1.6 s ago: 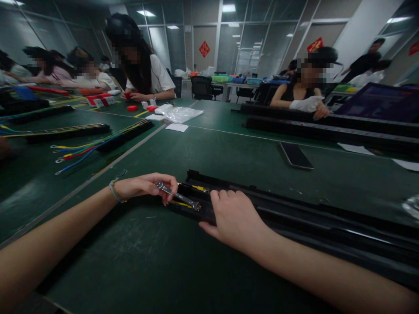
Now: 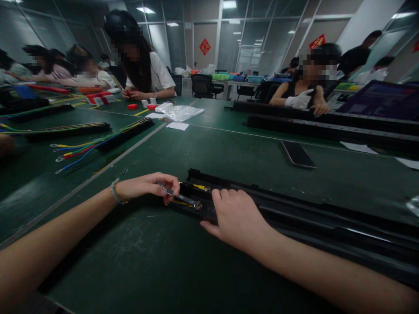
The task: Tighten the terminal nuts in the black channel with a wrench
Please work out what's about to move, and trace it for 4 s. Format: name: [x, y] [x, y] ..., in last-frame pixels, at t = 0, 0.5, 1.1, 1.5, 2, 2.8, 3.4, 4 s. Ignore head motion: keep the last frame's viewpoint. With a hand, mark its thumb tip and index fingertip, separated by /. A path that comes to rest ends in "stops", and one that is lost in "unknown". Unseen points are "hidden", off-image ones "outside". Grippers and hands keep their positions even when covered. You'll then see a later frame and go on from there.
left hand: [171, 195]/[177, 197] [171, 195]/[177, 197] [172, 195]/[176, 198] [172, 195]/[176, 197] [174, 193]/[177, 198] [165, 196]/[177, 195] [160, 194]/[174, 193] [156, 191]/[175, 189]

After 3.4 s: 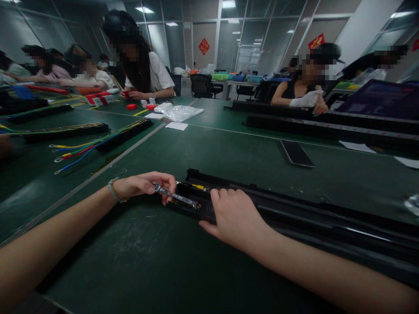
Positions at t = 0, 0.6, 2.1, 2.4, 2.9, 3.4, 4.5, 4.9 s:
left hand: [158, 194]/[173, 193] [155, 191]/[174, 189] [163, 194]/[175, 195] [164, 195]/[174, 197] [166, 196]/[175, 197] [169, 196]/[176, 198] [172, 198]/[175, 199] [173, 198]/[175, 199]

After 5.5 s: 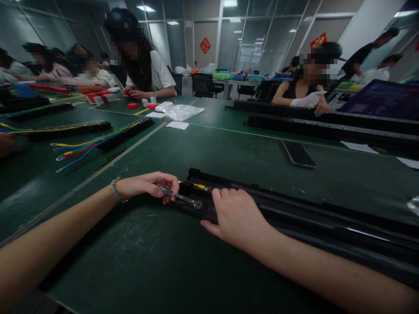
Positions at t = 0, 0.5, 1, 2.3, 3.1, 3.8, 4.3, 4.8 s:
left hand: [166, 197]/[176, 195] [161, 196]/[174, 195] [157, 193]/[178, 187] [147, 184]/[171, 183] [146, 185]/[169, 186] [145, 185]/[169, 187] [155, 191]/[174, 191] [157, 191]/[175, 191]

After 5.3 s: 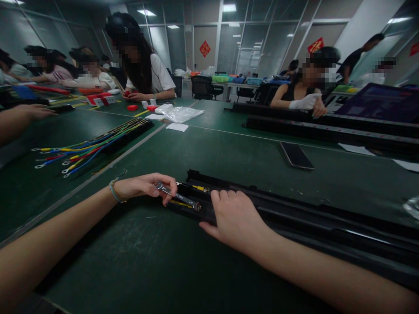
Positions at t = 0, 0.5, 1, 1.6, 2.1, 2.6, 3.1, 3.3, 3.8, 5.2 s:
left hand: [162, 196]/[175, 197] [164, 197]/[175, 197] [160, 194]/[175, 194] [157, 191]/[177, 184] [157, 191]/[179, 182] [154, 191]/[175, 187] [154, 190]/[173, 188] [154, 191]/[174, 188] [157, 192]/[174, 190] [165, 198]/[174, 197]

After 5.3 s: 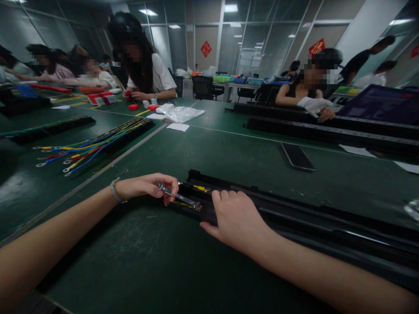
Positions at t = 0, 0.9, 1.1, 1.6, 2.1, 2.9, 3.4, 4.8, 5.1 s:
left hand: [167, 197]/[176, 197] [167, 198]/[176, 197] [167, 198]/[176, 198] [165, 195]/[176, 195] [162, 192]/[175, 192] [162, 192]/[176, 192] [164, 193]/[175, 194] [174, 195]/[176, 199] [175, 195]/[176, 199]

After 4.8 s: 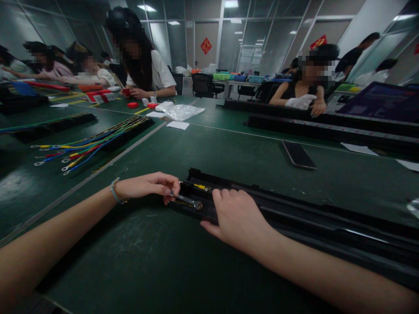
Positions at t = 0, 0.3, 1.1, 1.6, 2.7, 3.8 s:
left hand: [175, 194]/[176, 198] [175, 194]/[176, 198] [175, 194]/[176, 199] [172, 195]/[176, 197] [159, 191]/[177, 190] [159, 191]/[176, 190]

